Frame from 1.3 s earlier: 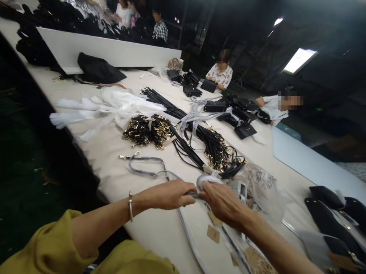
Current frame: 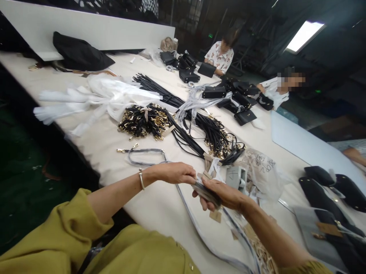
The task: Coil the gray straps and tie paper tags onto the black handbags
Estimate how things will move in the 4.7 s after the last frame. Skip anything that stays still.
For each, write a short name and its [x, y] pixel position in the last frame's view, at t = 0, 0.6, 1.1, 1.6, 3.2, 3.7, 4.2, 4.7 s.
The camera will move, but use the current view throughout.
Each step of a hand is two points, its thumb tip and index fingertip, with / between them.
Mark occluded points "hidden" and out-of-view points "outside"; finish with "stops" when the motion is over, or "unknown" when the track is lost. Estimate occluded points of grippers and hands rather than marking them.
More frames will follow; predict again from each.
gray strap in translucent sleeve: [206, 193] [210, 188] [213, 180] [213, 185] [192, 188] [169, 181] stops
left hand: [194, 184]/[192, 187] [193, 175]/[193, 179] [195, 177]/[196, 180] [203, 186]/[202, 188] [184, 199]/[183, 198] [165, 189]/[167, 190] [163, 187]/[169, 188] [160, 187]/[169, 188]
right hand: [202, 177]/[195, 199] [213, 168]/[205, 186] [218, 165]/[216, 173] [219, 166]/[219, 181] [200, 178]/[195, 185] [169, 191]/[169, 190] [176, 187]/[175, 189] [213, 174]/[215, 174]

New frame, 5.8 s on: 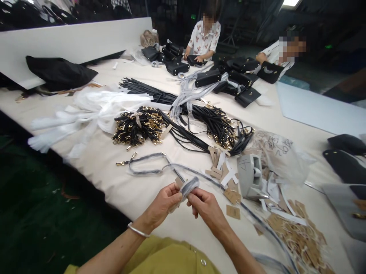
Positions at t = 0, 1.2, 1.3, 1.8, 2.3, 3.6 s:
gray strap in translucent sleeve: [189, 186] [194, 187] [195, 187] [198, 184] [200, 183] [213, 190]
small paper strip: [180, 183] [186, 190] [187, 190] [194, 190] [193, 188] [206, 185]
left hand: [184, 195]/[186, 192] [186, 191]/[188, 192] [184, 191]/[186, 192] [184, 197]/[196, 187] [195, 189]/[195, 187] [210, 184]/[207, 185]
right hand: [188, 194]/[187, 202] [193, 192]/[193, 199] [192, 191]/[192, 198] [198, 187]/[192, 190] [196, 187]/[195, 194] [260, 199]/[263, 208]

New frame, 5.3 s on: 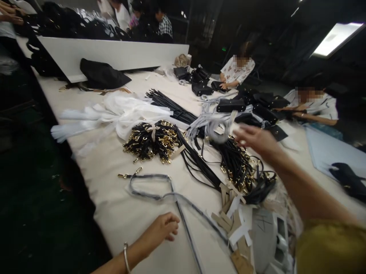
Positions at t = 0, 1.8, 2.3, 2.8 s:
gray strap in translucent sleeve: [212, 225] [189, 199] outside outside
right hand: [242, 133]/[235, 129] outside unknown

